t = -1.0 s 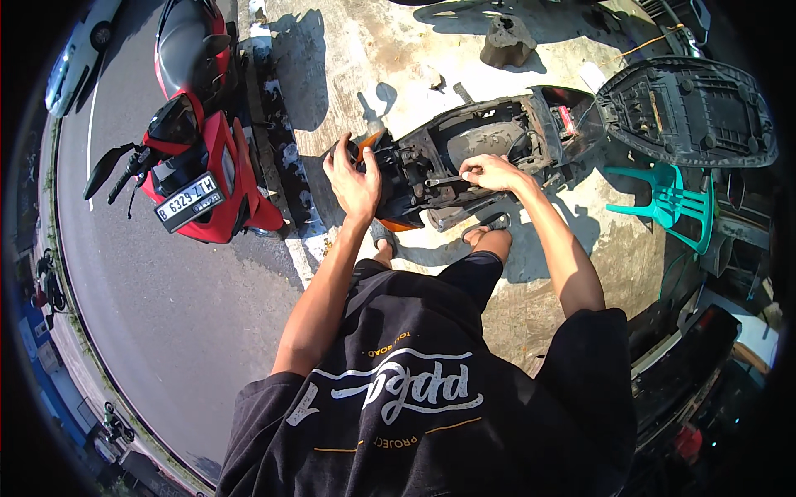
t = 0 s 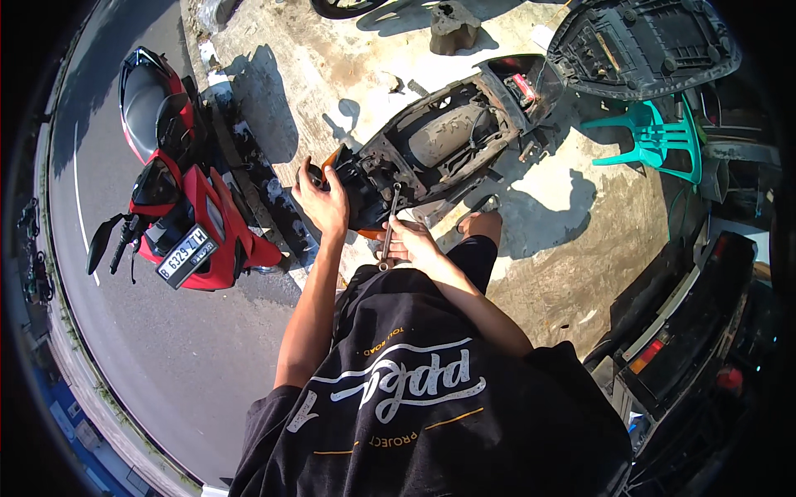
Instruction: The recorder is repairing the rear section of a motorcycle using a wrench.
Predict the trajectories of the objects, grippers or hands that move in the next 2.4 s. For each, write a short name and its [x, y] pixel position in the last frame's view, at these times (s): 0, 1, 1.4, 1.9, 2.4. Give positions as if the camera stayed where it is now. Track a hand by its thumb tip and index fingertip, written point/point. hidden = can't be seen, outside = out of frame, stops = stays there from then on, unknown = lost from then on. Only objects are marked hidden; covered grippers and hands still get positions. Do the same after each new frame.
metal wrench: [391, 226] [401, 178] [389, 185] [394, 173] [405, 181]
right hand: [396, 218]/[387, 227] [398, 185]/[398, 178] [390, 189]/[387, 183] [386, 182]/[390, 176] [406, 184]/[408, 173]

